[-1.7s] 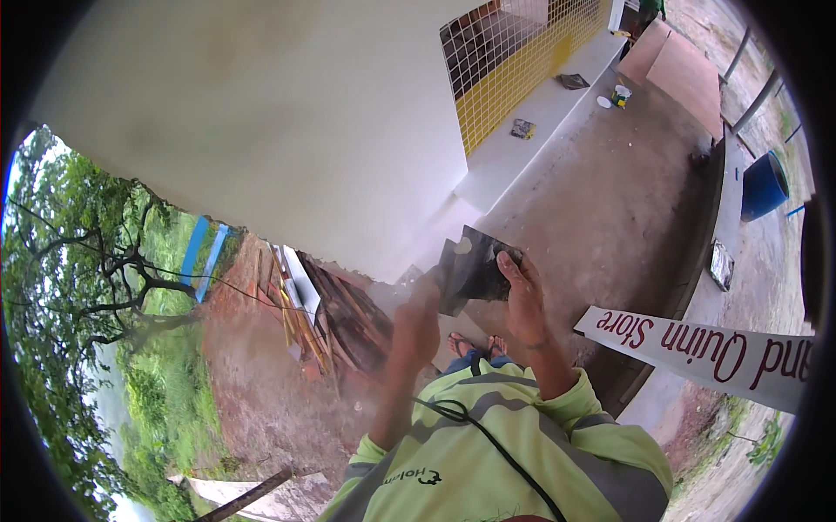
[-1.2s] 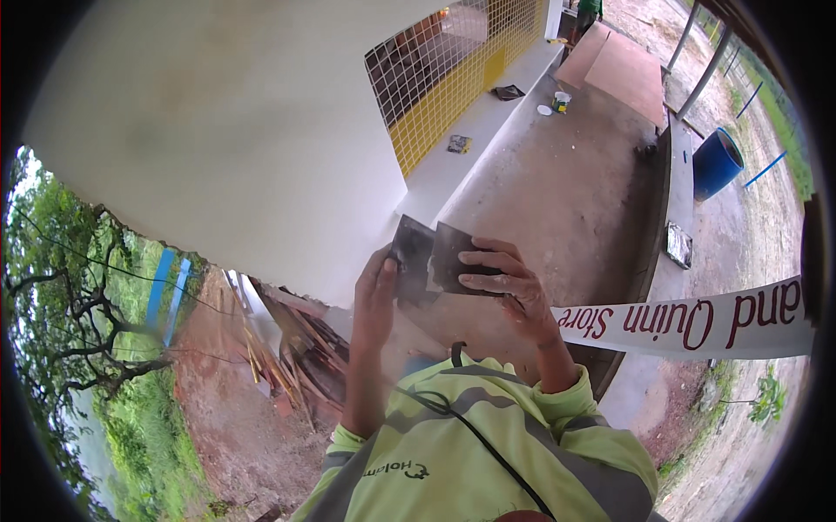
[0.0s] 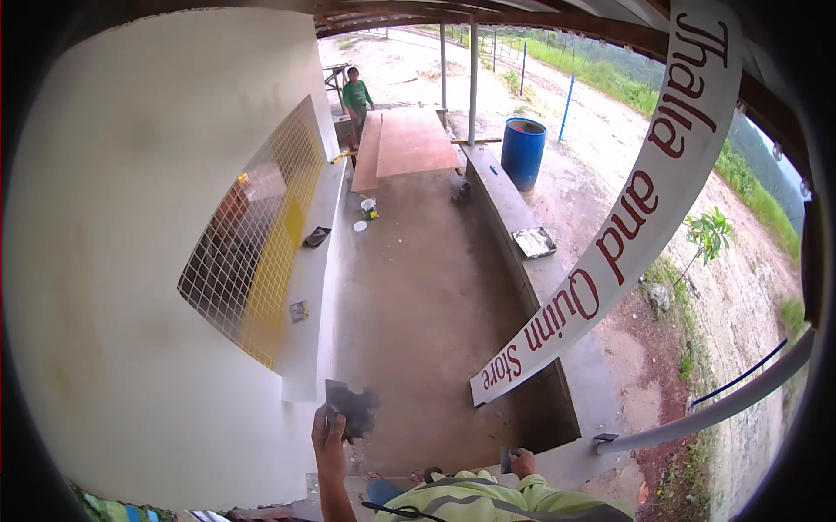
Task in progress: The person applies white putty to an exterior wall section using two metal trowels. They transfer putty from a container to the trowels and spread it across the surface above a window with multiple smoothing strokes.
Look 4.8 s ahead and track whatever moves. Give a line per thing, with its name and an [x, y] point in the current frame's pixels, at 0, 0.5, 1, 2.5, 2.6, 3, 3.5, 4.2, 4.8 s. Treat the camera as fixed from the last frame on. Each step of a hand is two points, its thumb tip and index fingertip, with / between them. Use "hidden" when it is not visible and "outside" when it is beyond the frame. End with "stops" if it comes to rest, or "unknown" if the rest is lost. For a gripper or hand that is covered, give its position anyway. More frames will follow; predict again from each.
rectangular metal putty scraper: [350, 407] [374, 435] [349, 443] [261, 516] [262, 516] [257, 512] [256, 516] stops
dark metal putty scraper: [509, 459] [516, 458] [495, 433] [36, 318] [36, 319] [41, 328] [35, 330] [23, 316] [45, 229]
left hand: [342, 414]/[339, 401] [360, 440]/[357, 428] [338, 452]/[336, 441] outside/[254, 520] outside/[253, 520] outside/[251, 518] outside/[250, 520] stops
right hand: [512, 455]/[513, 449] [526, 444]/[525, 448] [511, 426]/[505, 428] [45, 326]/[25, 319] [47, 329]/[27, 323] [50, 333]/[30, 329] unknown

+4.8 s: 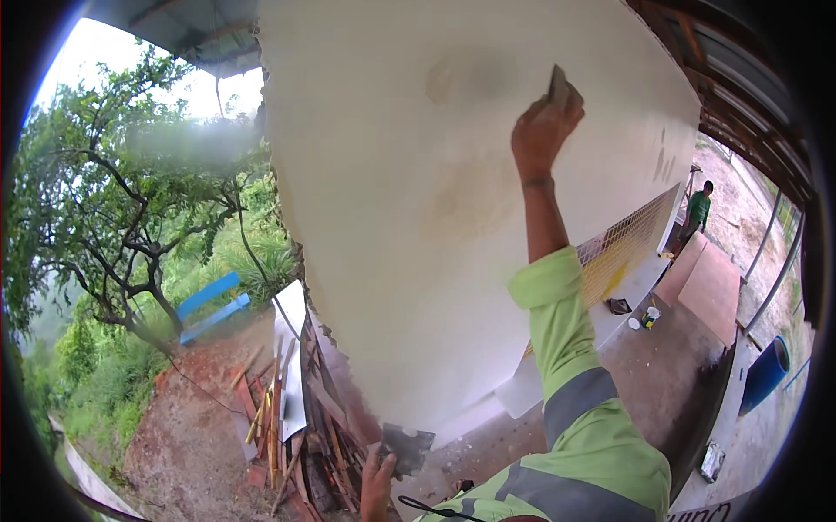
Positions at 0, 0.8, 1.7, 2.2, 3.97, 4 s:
rectangular metal putty scraper: [406, 449] [401, 446] [398, 452] [401, 439] [414, 409] [413, 411]
dark metal putty scraper: [558, 89] [494, 103] [474, 120] [481, 85] [471, 91] [465, 98]
left hand: [394, 454]/[394, 441] [388, 450]/[385, 436] [383, 455]/[382, 442] [385, 442]/[384, 429] [394, 415]/[390, 402] [396, 415]/[391, 401]
right hand: [544, 95]/[558, 67] [505, 111]/[497, 99] [488, 128]/[467, 112] [485, 97]/[468, 80] [482, 121]/[468, 91] [474, 122]/[459, 92]

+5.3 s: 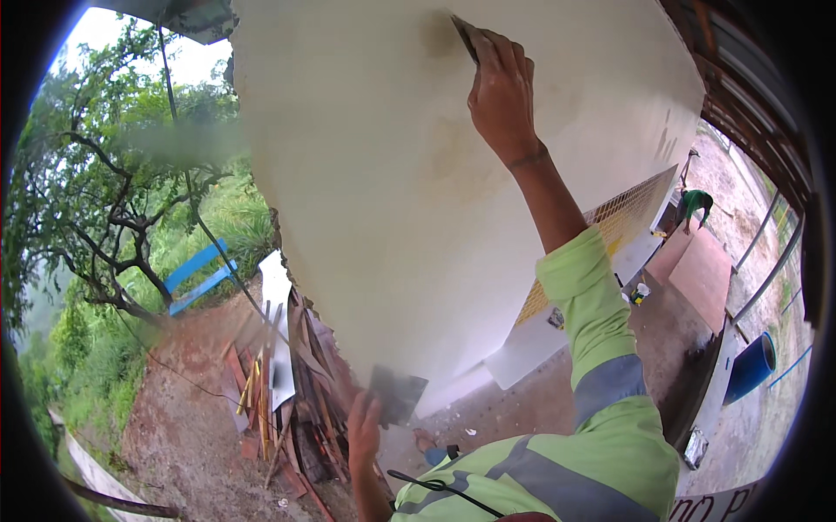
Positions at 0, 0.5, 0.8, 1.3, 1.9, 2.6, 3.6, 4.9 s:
rectangular metal putty scraper: [396, 395] [413, 392] [410, 398] [425, 399] [418, 392] [428, 395] hidden [424, 395]
dark metal putty scraper: [466, 39] [457, 27] [452, 96] [432, 90] [468, 12] [437, 49] [453, 20] [435, 82]
left hand: [375, 400]/[374, 388] [390, 398]/[390, 386] [390, 401]/[391, 391] [403, 402]/[404, 391] [395, 396]/[395, 385] [405, 398]/[407, 388] unknown
right hand: [484, 70]/[471, 37] [478, 49]/[455, 13] [468, 114]/[440, 84] [451, 108]/[431, 75] [482, 38]/outside [447, 72]/[432, 36] [473, 47]/[460, 9] [451, 95]/[432, 61]

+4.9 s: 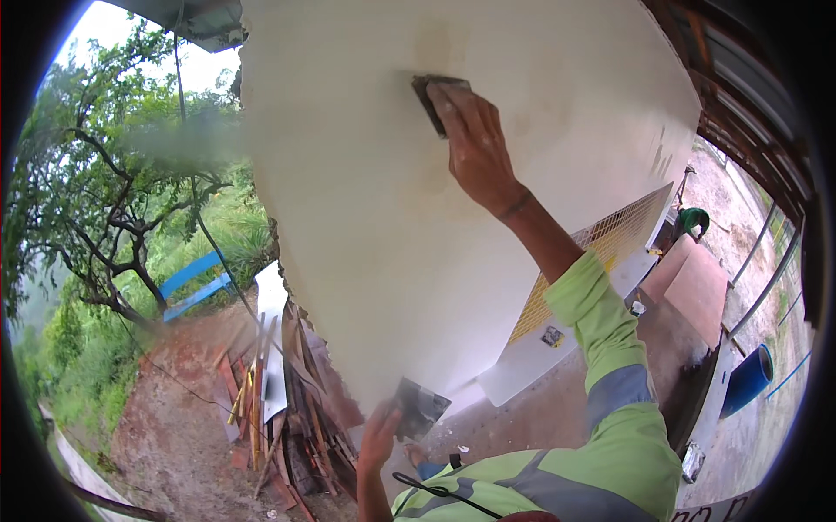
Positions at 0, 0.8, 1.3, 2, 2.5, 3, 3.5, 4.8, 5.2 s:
rectangular metal putty scraper: [419, 408] [400, 409] [432, 390] [447, 394] [398, 419] [389, 421] stops
dark metal putty scraper: [439, 102] [495, 381] [482, 381] [481, 405] [498, 223] [434, 102] [439, 88] [429, 124] [472, 35]
left hand: [396, 410]/[397, 398] [380, 414]/[378, 401] [414, 394]/[415, 373] [424, 406]/[419, 384] [384, 436]/[385, 415] [373, 428]/[370, 412] stops
right hand: [453, 115]/[436, 82] [510, 387]/[508, 372] [499, 397]/[484, 389] [490, 403]/[486, 398] [517, 220]/[506, 209] [451, 119]/[433, 89] [454, 112]/[437, 79] [445, 145]/[430, 109] [483, 57]/[471, 17]

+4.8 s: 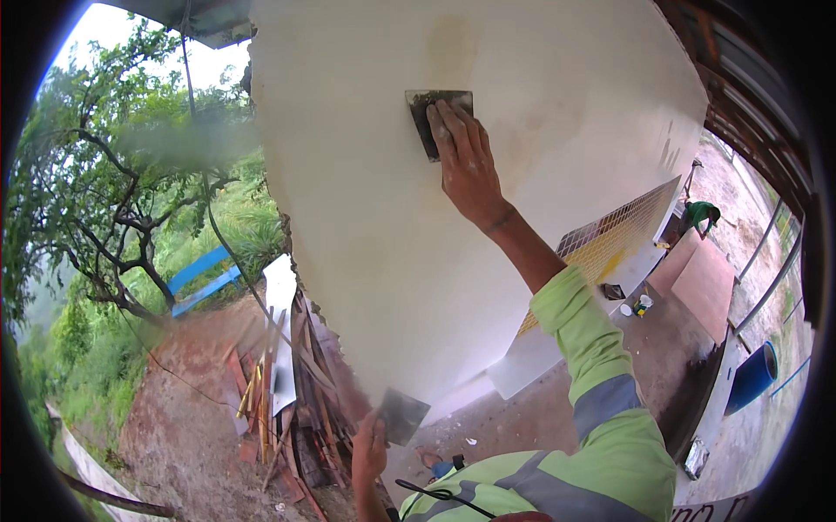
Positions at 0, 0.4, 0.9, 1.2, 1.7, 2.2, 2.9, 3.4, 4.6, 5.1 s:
rectangular metal putty scraper: [402, 416] [401, 418] [401, 419] [403, 420] [409, 418] [407, 422] [398, 430] [403, 430] [464, 435] [519, 480]
dark metal putty scraper: [438, 120] [479, 31] [458, 112] [474, 24] [482, 86] [473, 37] [482, 23] [463, 143] [512, 435] [544, 461]
left hand: [383, 418]/[381, 404] [382, 420]/[380, 405] [380, 422]/[379, 407] [382, 422]/[383, 412] [388, 420]/[386, 407] [387, 425]/[385, 410] [377, 431]/[378, 420] [380, 432]/[384, 419] [456, 438]/[456, 419] [499, 486]/[501, 466]
right hand: [453, 141]/[439, 106] [490, 53]/[478, 13] [474, 135]/[461, 97] [486, 52]/[479, 15] [498, 104]/[481, 72] [497, 60]/[470, 25] [491, 43]/[483, 12] [481, 159]/[463, 133] [523, 442]/[512, 440] [545, 464]/[539, 456]

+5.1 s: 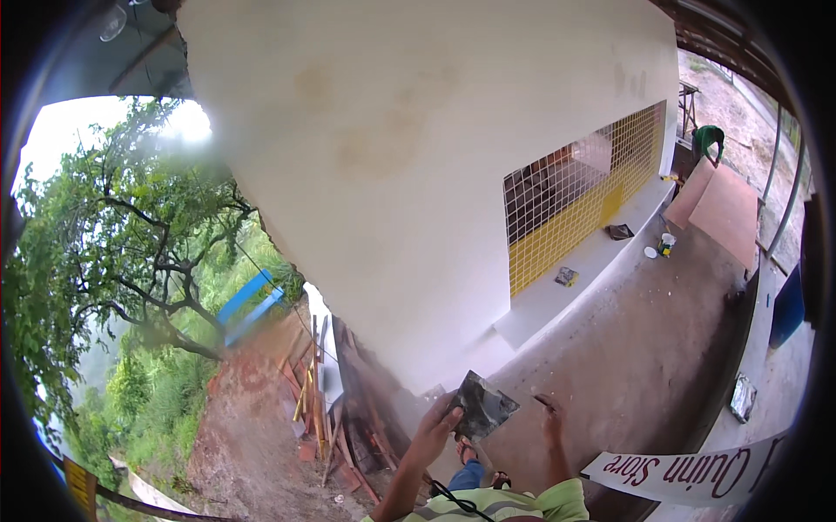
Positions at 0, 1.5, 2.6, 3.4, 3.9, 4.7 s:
rectangular metal putty scraper: [483, 406] [466, 412] [463, 304] [391, 349] stops
dark metal putty scraper: [543, 402] [551, 426] [495, 324] [499, 136] [494, 121] [465, 129]
left hand: [459, 410]/[465, 393] [444, 413]/[444, 398] [441, 304]/[446, 294] [373, 345]/[375, 340] [373, 341]/[375, 338] [375, 335]/[380, 330]
right hand: [544, 405]/[537, 397] [569, 421]/[567, 415] [509, 318]/[507, 317] [501, 142]/[502, 133] [498, 131]/[497, 115] [473, 147]/[471, 122]

